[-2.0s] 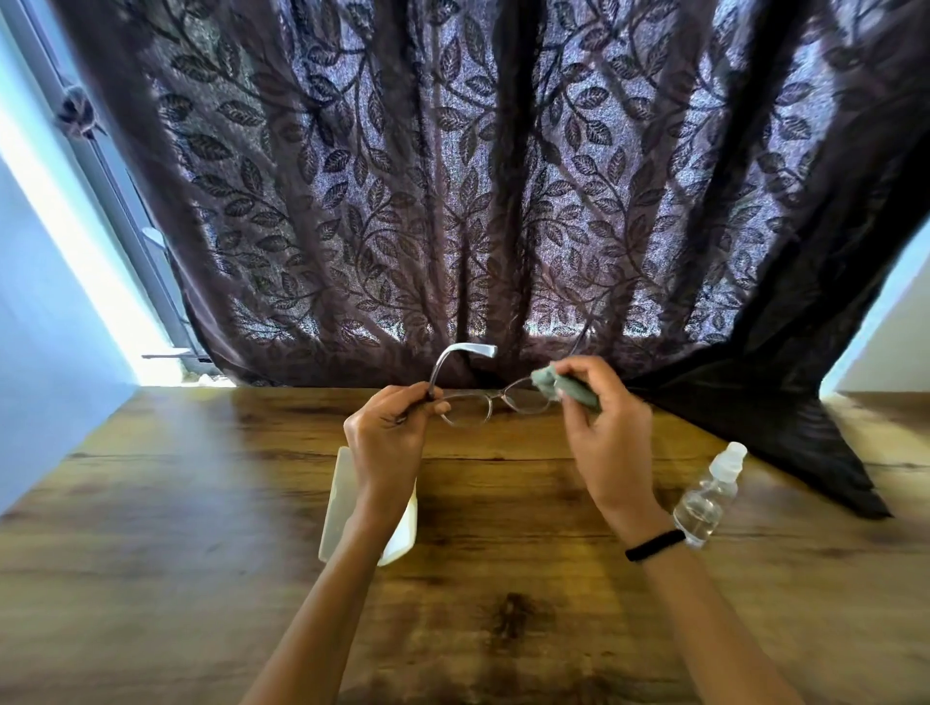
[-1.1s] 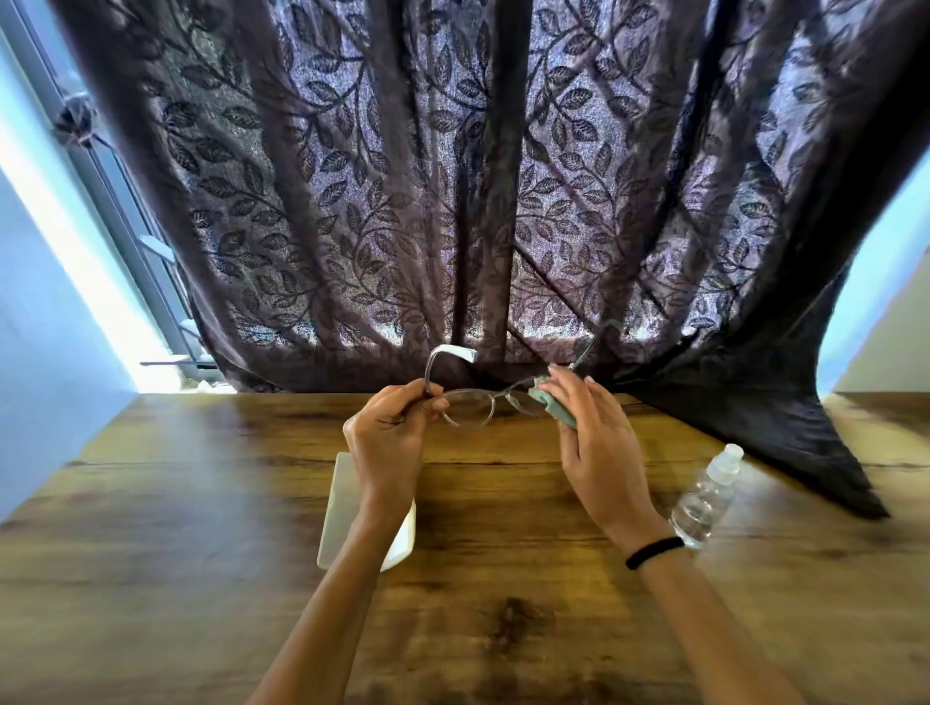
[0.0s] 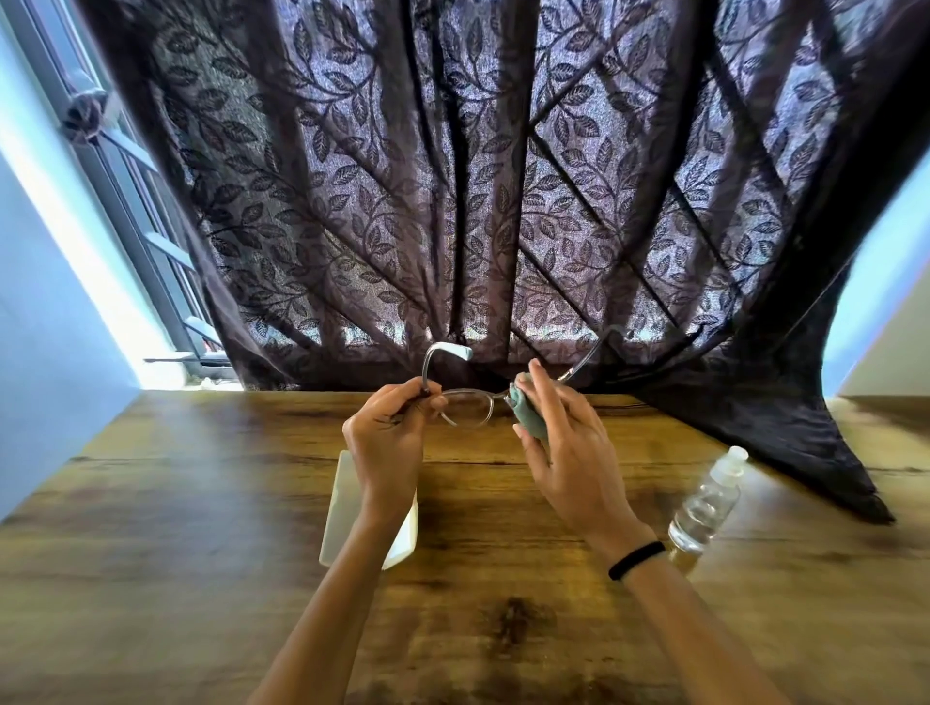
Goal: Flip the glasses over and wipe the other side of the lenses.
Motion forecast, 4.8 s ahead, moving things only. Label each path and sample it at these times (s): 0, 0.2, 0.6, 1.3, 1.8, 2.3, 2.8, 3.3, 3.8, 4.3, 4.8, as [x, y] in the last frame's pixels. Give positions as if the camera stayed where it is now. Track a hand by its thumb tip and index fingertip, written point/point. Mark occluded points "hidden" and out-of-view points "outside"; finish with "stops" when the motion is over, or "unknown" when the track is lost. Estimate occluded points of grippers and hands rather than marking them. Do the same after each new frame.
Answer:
clear-framed eyeglasses: [497, 395] [496, 401] [492, 405] [495, 422] [493, 443] [492, 476] [481, 497] [482, 477] [479, 479] [474, 472] [473, 474]
green cleaning cloth: [527, 414] [529, 425] [568, 440] [558, 407] [553, 430] [583, 401] [604, 386] [551, 371] [475, 429] [589, 404] [553, 383]
left hand: [432, 398]/[432, 378] [435, 401]/[432, 380] [434, 402]/[435, 388] [439, 400]/[445, 395] [442, 406]/[447, 400] [448, 428]/[447, 423] [441, 436]/[439, 438] [470, 432]/[464, 417] [473, 435]/[480, 420] [470, 427]/[462, 414] [472, 430]/[464, 417]
right hand: [518, 428]/[536, 359] [522, 435]/[526, 369] [544, 438]/[552, 403] [568, 415]/[566, 375] [546, 432]/[564, 390] [575, 401]/[597, 367] [596, 386]/[615, 349] [545, 384]/[557, 350] [508, 425]/[485, 417] [587, 411]/[595, 413] [560, 392]/[558, 367]

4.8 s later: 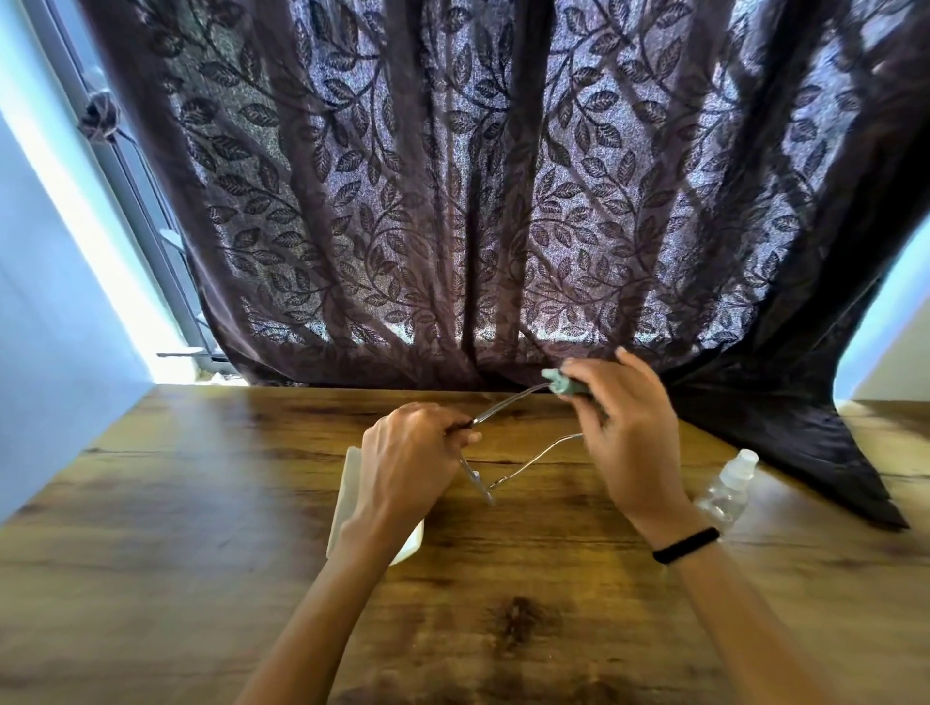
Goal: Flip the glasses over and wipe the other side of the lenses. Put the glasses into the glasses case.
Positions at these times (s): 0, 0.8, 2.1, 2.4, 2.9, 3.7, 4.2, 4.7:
clear-framed eyeglasses: [481, 472] [478, 477] [462, 438] [469, 441] [478, 441] [504, 444] [510, 451] [514, 456]
green cleaning cloth: [564, 384] [558, 406] [604, 473] [576, 476] [583, 484] stops
left hand: [481, 429]/[473, 416] [476, 435]/[479, 423] [414, 403]/[406, 386] [419, 406]/[415, 385] [425, 407]/[422, 386] [443, 420]/[438, 409] [448, 429]/[450, 416] [455, 436]/[454, 421]
right hand: [570, 392]/[568, 368] [581, 414]/[563, 403] [606, 453]/[600, 452] [575, 462]/[575, 455] [589, 437]/[594, 417] [568, 433]/[576, 405] [570, 436]/[566, 415] [577, 448]/[553, 431]

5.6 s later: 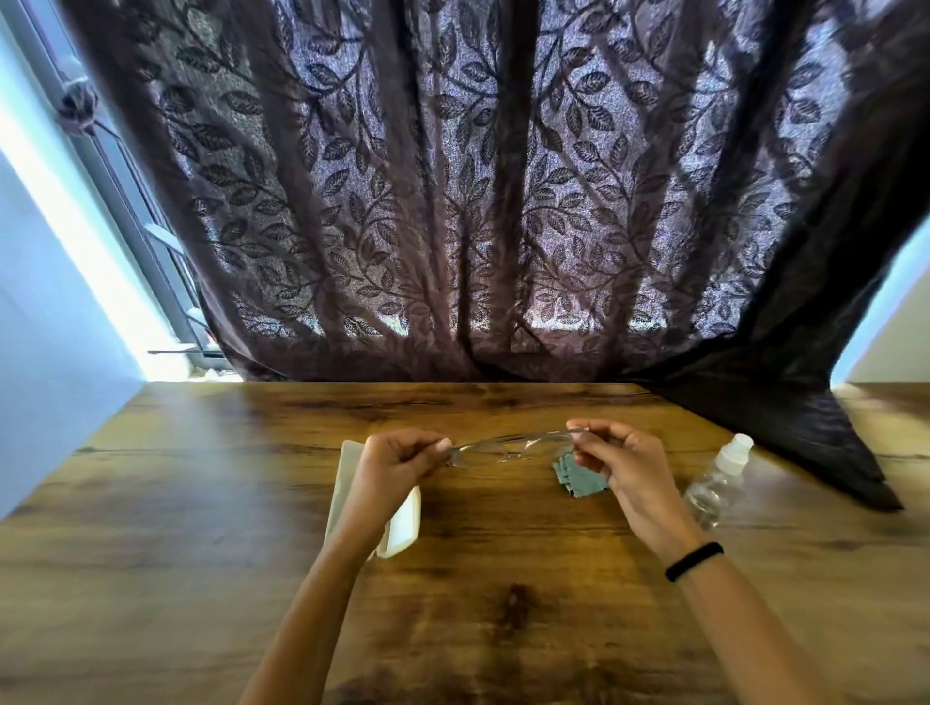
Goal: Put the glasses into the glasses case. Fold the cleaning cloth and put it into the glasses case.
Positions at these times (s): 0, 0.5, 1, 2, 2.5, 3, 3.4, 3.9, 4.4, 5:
clear-framed eyeglasses: [511, 448] [458, 475] [385, 470] [412, 481] [414, 482] [417, 483] [421, 484] [417, 484] [415, 482] [418, 472]
cream plastic glasses case: [375, 503] [375, 503] [375, 503] [378, 489] [385, 483] [390, 483] [398, 481] [395, 480] [392, 478] [385, 468]
left hand: [444, 448]/[454, 441] [388, 505]/[393, 488] [335, 537]/[334, 511] [413, 528]/[378, 496] [413, 533]/[395, 501] [409, 534]/[393, 504] [412, 534]/[397, 506] [394, 534]/[393, 507] [389, 532]/[387, 502] [412, 502]/[408, 475]
right hand: [571, 435]/[570, 423] [506, 436]/[503, 429] [406, 423]/[407, 422] [400, 432]/[407, 437] [409, 435]/[416, 441] [418, 437]/[425, 441] [421, 439]/[434, 439] [428, 446]/[437, 440] [425, 439]/[436, 437] [489, 406]/[498, 411]

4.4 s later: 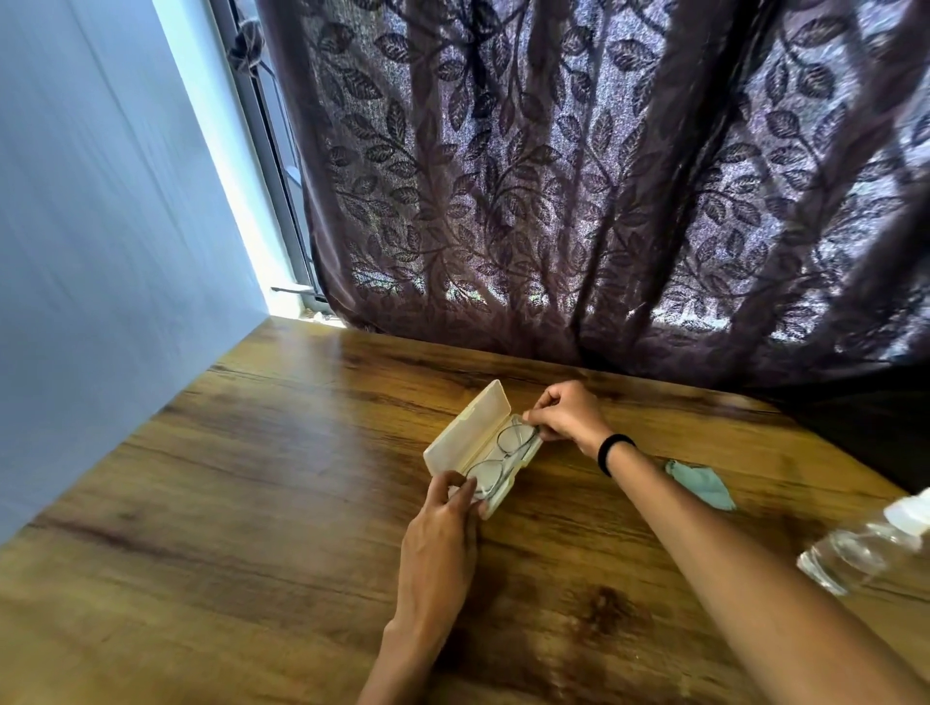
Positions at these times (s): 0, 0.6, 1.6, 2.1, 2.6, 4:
green cleaning cloth: [700, 484] [700, 484] [691, 476] [673, 471] [665, 504] [659, 510]
left hand: [482, 503]/[482, 472] [511, 480]/[510, 452] [648, 470]/[661, 466] [612, 436]/[622, 438] [611, 470]/[600, 447] [609, 466]/[611, 456]
right hand: [522, 417]/[536, 417] [599, 396]/[609, 403] [680, 475]/[688, 466] [702, 466]/[698, 466] [708, 502]/[716, 503] [704, 502]/[706, 490]

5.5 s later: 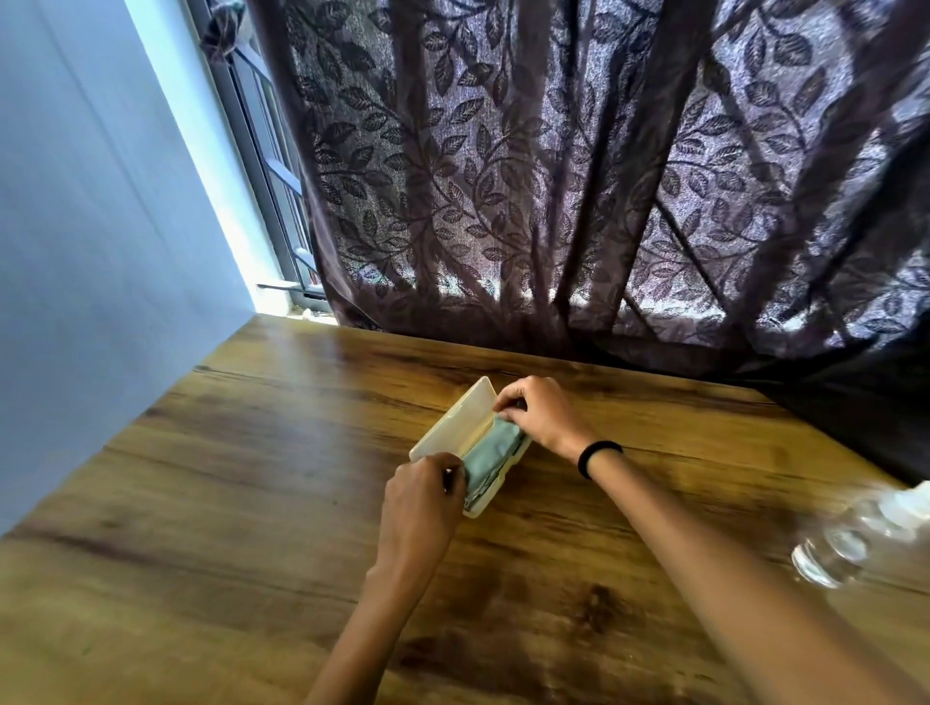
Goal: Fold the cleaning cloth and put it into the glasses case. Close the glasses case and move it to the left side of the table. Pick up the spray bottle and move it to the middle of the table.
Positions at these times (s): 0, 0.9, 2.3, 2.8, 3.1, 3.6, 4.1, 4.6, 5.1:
cream plastic glasses case: [472, 445] [472, 445] [497, 450] [501, 452] [504, 451] [500, 450] [495, 450] [498, 462] [498, 462]
clear spray bottle with white cap: [857, 536] [857, 536] [857, 536] [857, 536] [857, 536] [857, 536] [857, 536] [857, 536] [877, 539]
left hand: [465, 463]/[468, 459] [411, 420]/[431, 435] [503, 466]/[467, 438] [510, 479]/[477, 439] [511, 485]/[478, 443] [521, 483]/[481, 460] [517, 466]/[476, 456] [706, 491]/[662, 433] [897, 581]/[861, 521]
right hand: [500, 412]/[493, 407] [531, 402]/[525, 402] [513, 406]/[519, 403] [526, 422]/[530, 411] [527, 425]/[530, 415] [516, 417]/[520, 409] [515, 407]/[525, 400] [759, 365]/[765, 346] [882, 499]/[903, 482]

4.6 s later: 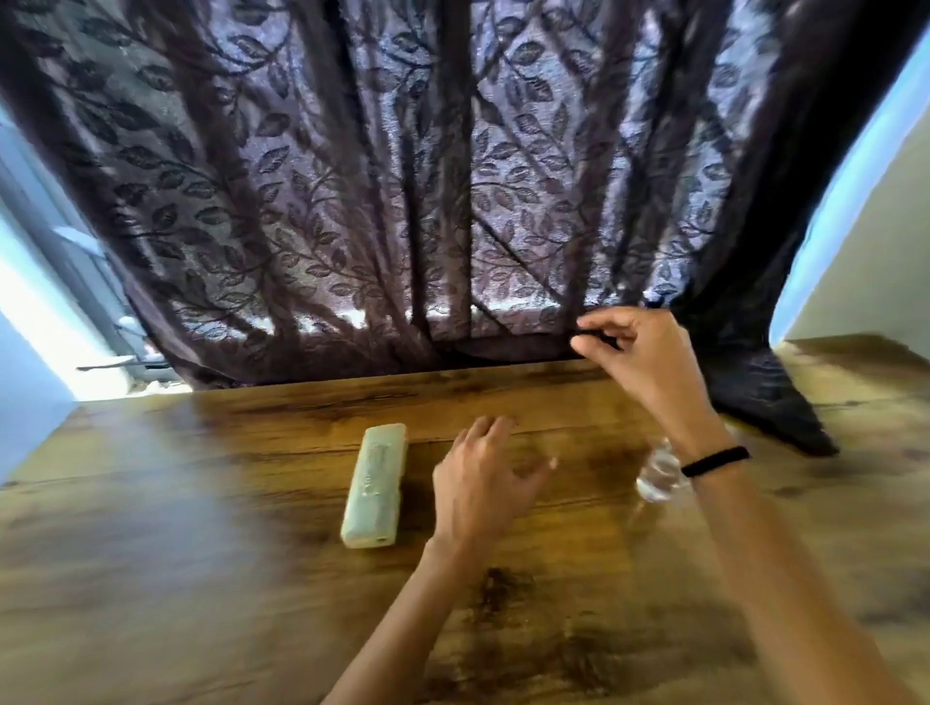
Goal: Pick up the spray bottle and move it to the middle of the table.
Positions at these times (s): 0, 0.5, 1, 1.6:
clear spray bottle with white cap: [666, 468] [691, 455] [519, 378] [412, 386]
left hand: [560, 454]/[520, 414] [705, 482]/[678, 443] [530, 396]/[513, 380] [433, 396]/[414, 393]
right hand: [571, 339]/[573, 323] [680, 422]/[690, 405] [513, 357]/[517, 339] [405, 358]/[404, 335]

